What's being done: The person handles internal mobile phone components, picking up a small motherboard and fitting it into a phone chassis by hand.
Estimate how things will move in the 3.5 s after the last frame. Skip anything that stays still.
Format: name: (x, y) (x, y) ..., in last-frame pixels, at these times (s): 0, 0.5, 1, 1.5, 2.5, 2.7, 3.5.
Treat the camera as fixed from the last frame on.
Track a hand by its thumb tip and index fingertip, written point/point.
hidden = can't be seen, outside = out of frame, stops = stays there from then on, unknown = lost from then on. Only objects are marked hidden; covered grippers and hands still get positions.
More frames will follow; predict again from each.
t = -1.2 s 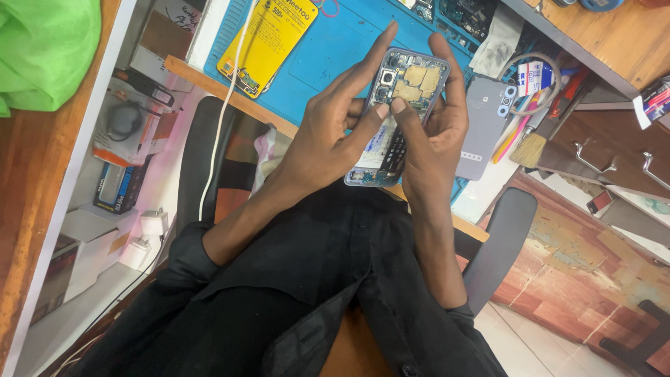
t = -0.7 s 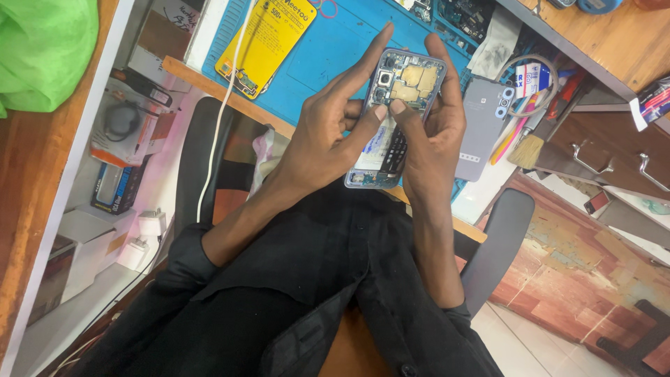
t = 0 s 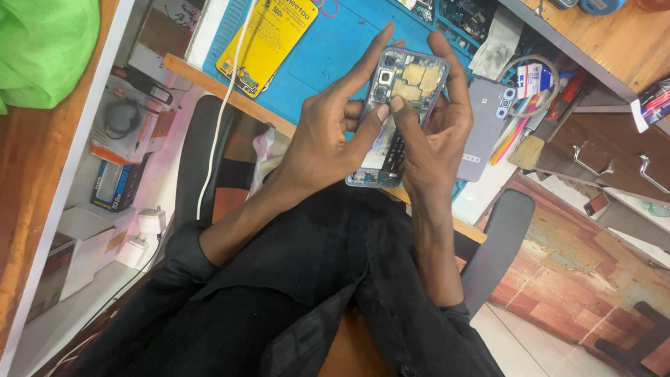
open phone chassis: (397, 117) (397, 117) (396, 117) (390, 117) (393, 116) (382, 115) (346, 83)
left hand: (382, 112)/(378, 33) (381, 112)/(380, 35) (378, 109)/(384, 38) (381, 102)/(376, 29) (383, 101)/(378, 35) (380, 96)/(369, 28) (340, 58)/(335, 18)
right hand: (391, 101)/(435, 43) (397, 106)/(441, 40) (394, 103)/(439, 45) (389, 102)/(433, 38) (388, 93)/(436, 39) (382, 99)/(416, 38) (433, 143)/(443, 124)

